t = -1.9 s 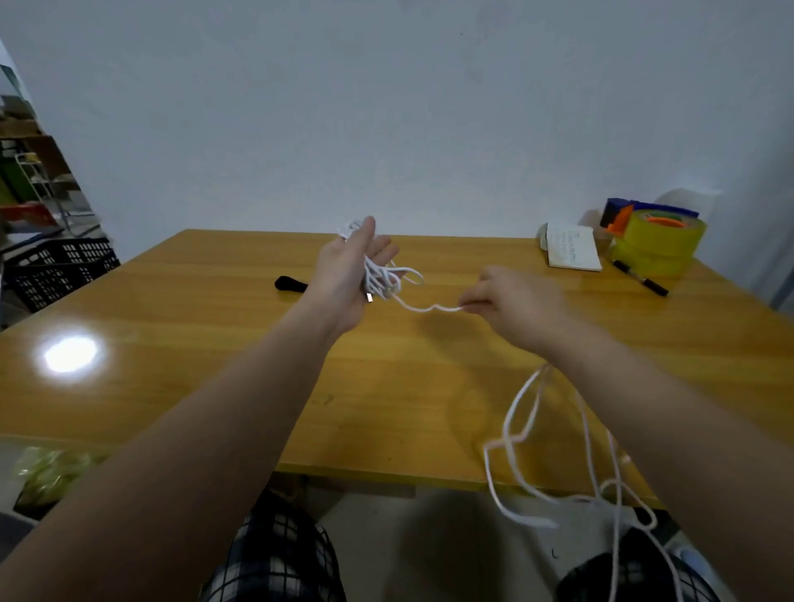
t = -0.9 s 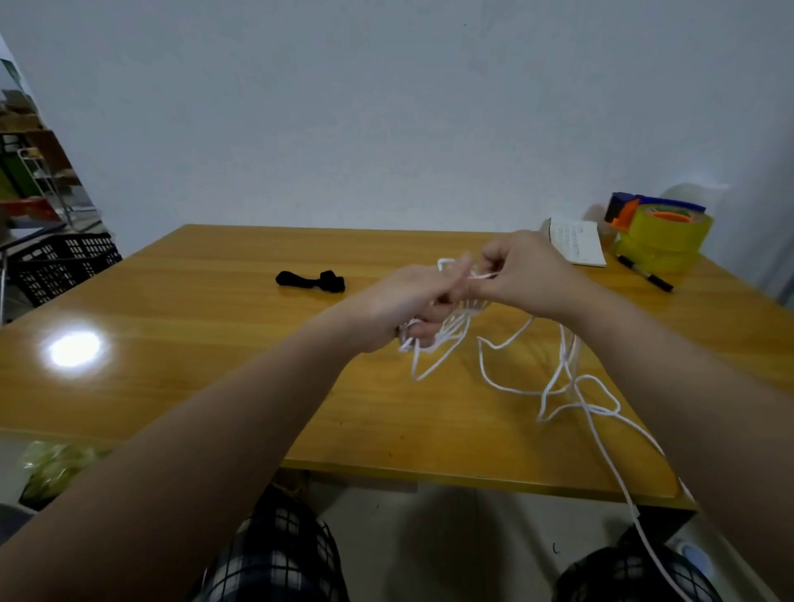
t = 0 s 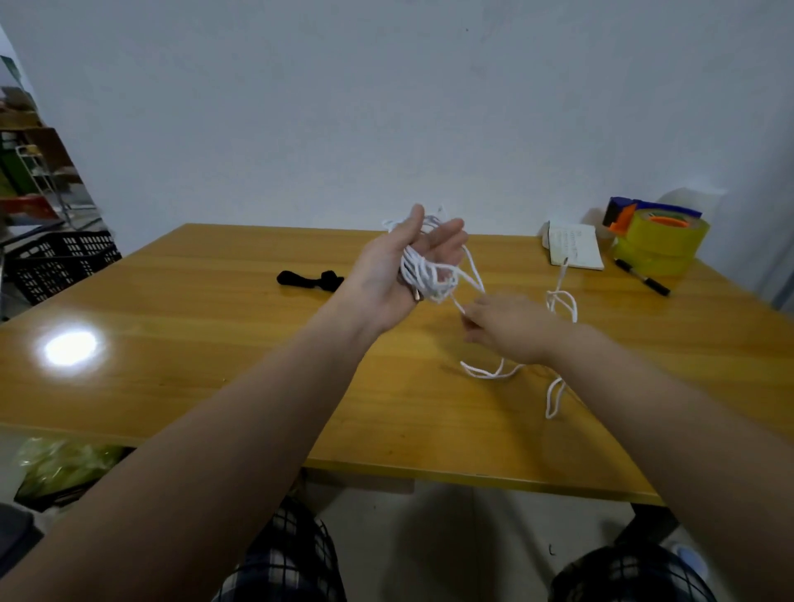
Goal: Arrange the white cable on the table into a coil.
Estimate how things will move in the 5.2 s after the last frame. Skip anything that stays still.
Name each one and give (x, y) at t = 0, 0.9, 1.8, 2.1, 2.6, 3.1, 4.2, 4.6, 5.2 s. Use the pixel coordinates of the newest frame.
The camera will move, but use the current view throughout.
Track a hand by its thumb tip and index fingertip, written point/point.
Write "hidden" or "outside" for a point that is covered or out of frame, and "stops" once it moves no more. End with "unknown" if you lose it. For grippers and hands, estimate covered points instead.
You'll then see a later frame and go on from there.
white cable: (432, 273) (385, 299) (453, 317) (442, 340) (437, 337) (450, 324) (423, 338) (408, 322) (429, 296)
left hand: (422, 210)/(452, 225) (382, 247)/(385, 258) (492, 337)/(457, 349) (460, 296)/(424, 331) (437, 243)/(428, 316) (436, 252)/(446, 293) (414, 292)/(397, 316) (385, 283)/(377, 312) (419, 257)/(449, 258)
right hand: (464, 331)/(472, 329) (477, 297)/(465, 299) (465, 290)/(512, 285) (472, 320)/(439, 291) (428, 305)/(426, 317) (476, 239)/(467, 293) (438, 337)/(439, 329) (455, 298)/(443, 294) (456, 292)/(467, 321)

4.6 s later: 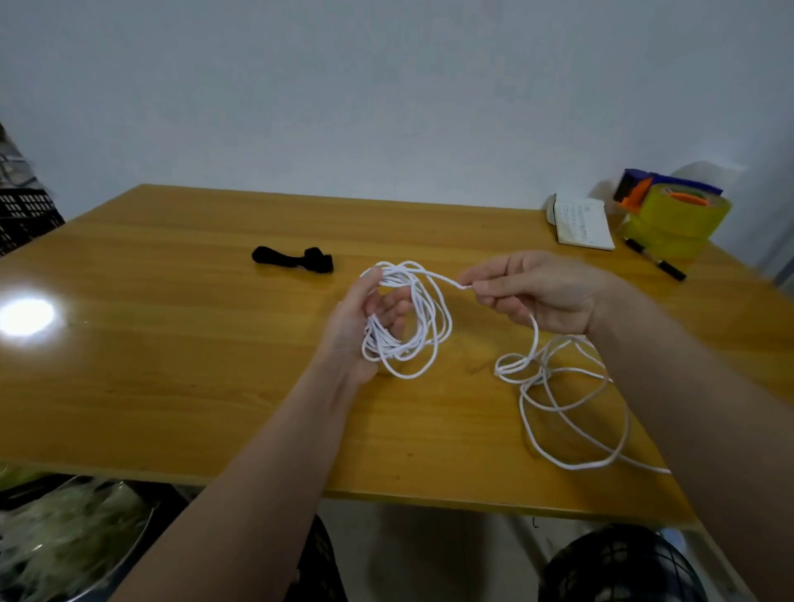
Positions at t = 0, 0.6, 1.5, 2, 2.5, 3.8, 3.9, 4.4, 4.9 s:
white cable: (416, 319) (442, 289) (421, 301) (441, 368) (426, 335) (389, 296) (398, 289) (388, 287) (435, 316)
left hand: (385, 269)/(380, 309) (436, 243)/(481, 248) (442, 299)/(449, 312) (497, 322)/(431, 358) (433, 269)/(412, 319) (359, 239)/(367, 252) (374, 233)/(382, 247) (369, 232)/(366, 243) (430, 245)/(434, 276)
right hand: (472, 291)/(456, 286) (467, 280)/(480, 314) (439, 321)/(433, 315) (461, 341)/(484, 332) (476, 337)/(505, 334) (475, 295)/(483, 330) (451, 320)/(454, 300) (464, 343)/(471, 351) (465, 303)/(434, 300)

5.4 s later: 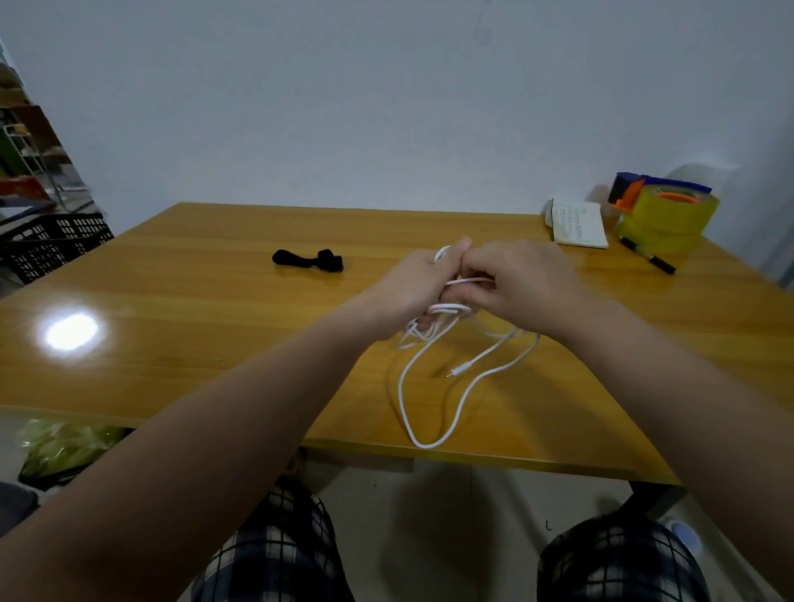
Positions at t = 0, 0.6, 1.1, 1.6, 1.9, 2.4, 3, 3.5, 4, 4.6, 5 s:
white cable: (444, 313) (381, 267) (413, 267) (405, 310) (337, 294) (418, 276) (438, 291) (410, 247) (374, 236) (440, 289) (420, 328)
left hand: (468, 233)/(460, 286) (379, 224)/(366, 265) (420, 224)/(418, 255) (413, 269)/(409, 299) (338, 254)/(338, 282) (418, 221)/(392, 265) (435, 249)/(406, 273) (409, 216)/(408, 226) (390, 228)/(378, 230) (481, 257)/(449, 303) (470, 289)/(414, 311)
right hand: (441, 288)/(459, 278) (527, 308)/(548, 334) (429, 297)/(438, 255) (486, 259)/(483, 269) (571, 251)/(557, 243) (479, 220)/(460, 242) (477, 261)/(499, 296) (443, 331)/(403, 305) (445, 291)/(436, 294) (456, 277)/(467, 287) (472, 244)/(466, 248)

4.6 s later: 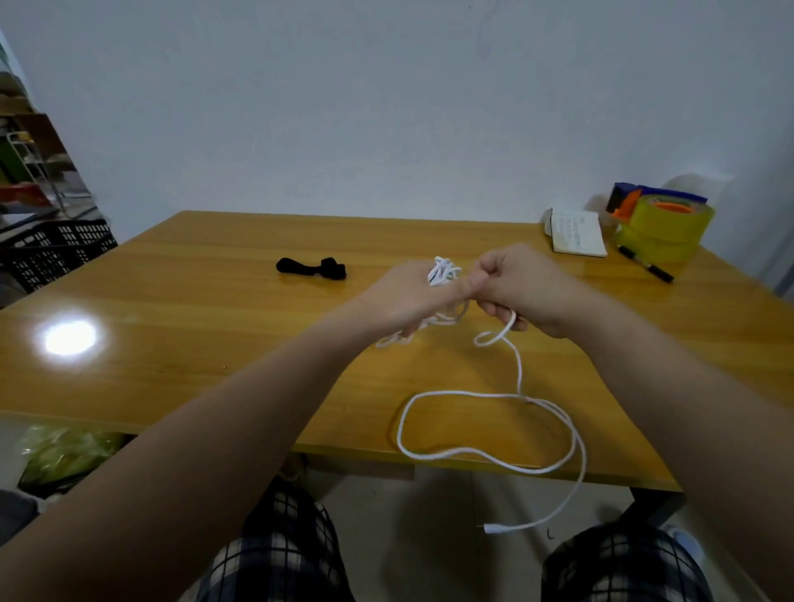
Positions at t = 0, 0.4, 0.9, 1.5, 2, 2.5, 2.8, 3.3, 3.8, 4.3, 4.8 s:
white cable: (443, 298) (423, 336) (444, 258) (405, 267) (426, 294) (446, 338) (429, 306) (440, 273) (372, 289) (418, 285) (452, 325)
left hand: (483, 267)/(452, 311) (473, 298)/(418, 320) (458, 227)/(434, 260) (418, 245)/(420, 273) (444, 284)/(447, 291) (494, 319)/(438, 341) (436, 253)/(399, 289) (436, 242)/(432, 255) (362, 268)/(373, 277) (435, 288)/(438, 285) (485, 268)/(503, 302)
right hand: (458, 286)/(469, 296) (474, 254)/(468, 258) (477, 255)/(490, 302) (426, 336)/(444, 337) (435, 309)/(428, 313) (456, 301)/(503, 304) (491, 270)/(522, 302) (478, 313)/(491, 347) (452, 336)/(441, 331) (430, 340)/(412, 346) (459, 274)/(493, 284)

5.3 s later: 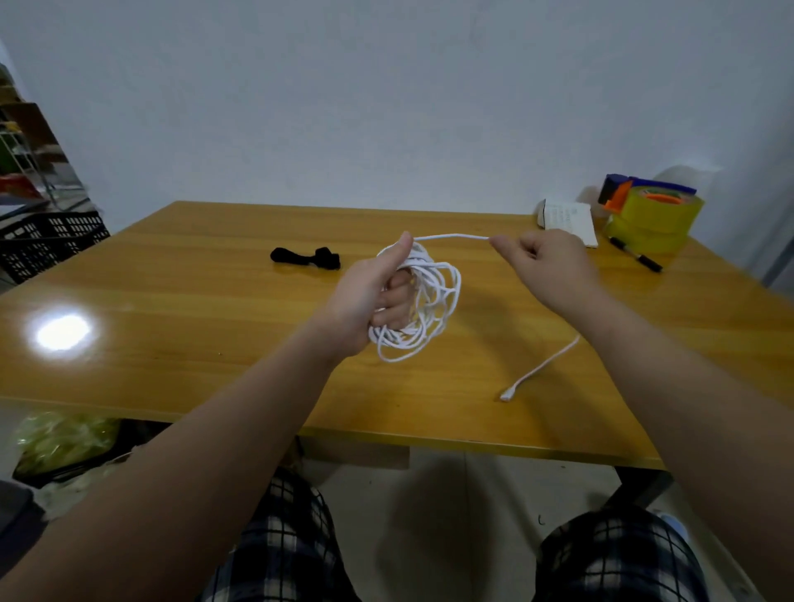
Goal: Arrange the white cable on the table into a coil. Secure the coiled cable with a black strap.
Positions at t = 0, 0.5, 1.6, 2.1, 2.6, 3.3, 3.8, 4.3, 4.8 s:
white cable: (422, 302) (377, 256) (426, 334) (422, 306) (398, 302) (326, 291) (330, 296) (372, 316) (422, 329)
black strap: (306, 258) (306, 258) (306, 258) (306, 258) (306, 258) (306, 258) (336, 256) (382, 268) (418, 270)
left hand: (411, 236)/(391, 284) (351, 221)/(350, 246) (445, 244)/(427, 321) (413, 228)/(403, 285) (366, 236)/(382, 285) (295, 252)/(298, 275) (306, 265)/(300, 279) (376, 267)/(384, 266) (425, 272)/(429, 281)
right hand: (491, 234)/(530, 270) (451, 294)/(461, 309) (418, 282)/(461, 268) (438, 253)/(409, 276) (399, 263)/(401, 270) (357, 223)/(330, 234) (350, 265)/(346, 265) (384, 253)/(388, 243) (421, 264)/(428, 273)

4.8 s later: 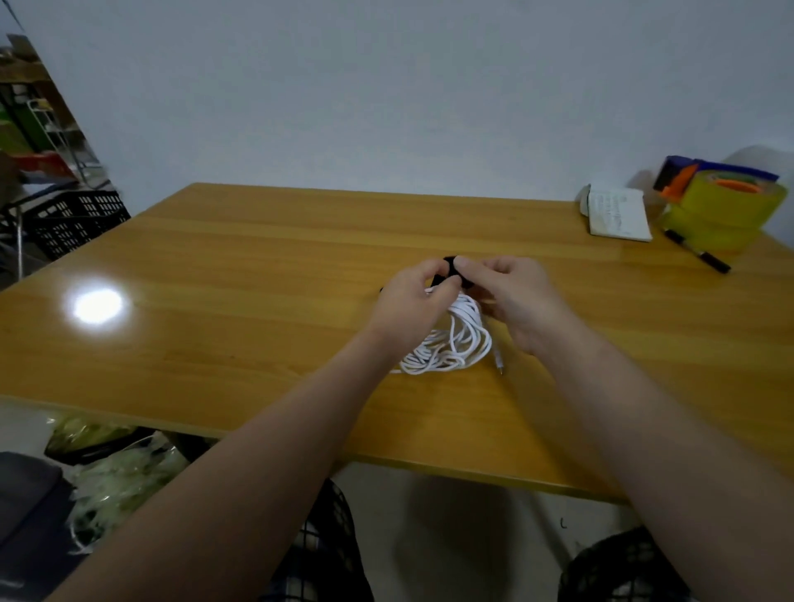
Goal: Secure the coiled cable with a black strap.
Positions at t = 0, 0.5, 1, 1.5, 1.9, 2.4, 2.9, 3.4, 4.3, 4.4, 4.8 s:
white cable: (452, 339) (445, 355) (450, 354) (449, 349) stops
black strap: (449, 272) (450, 281) (453, 296) (455, 296) (452, 287) (460, 299) (453, 314) (449, 319) (499, 269) (499, 259) (476, 296)
left hand: (457, 274)/(460, 284) (437, 281)/(431, 305) (435, 278)/(441, 297) (444, 278)/(455, 304) (452, 279)/(445, 289) (457, 294)/(460, 290) (460, 295)/(452, 297) (457, 293)/(450, 296) (458, 290)/(443, 289) (455, 289)/(437, 280) (451, 291)/(452, 296)
right hand: (452, 265)/(460, 274) (445, 280)/(446, 280) (447, 312)/(453, 288) (452, 316)/(446, 293) (439, 316)/(440, 266) (448, 316)/(449, 282) (449, 325)/(452, 293) (447, 337)/(450, 292) (488, 266)/(489, 270) (482, 269)/(486, 270) (471, 299)/(483, 290)

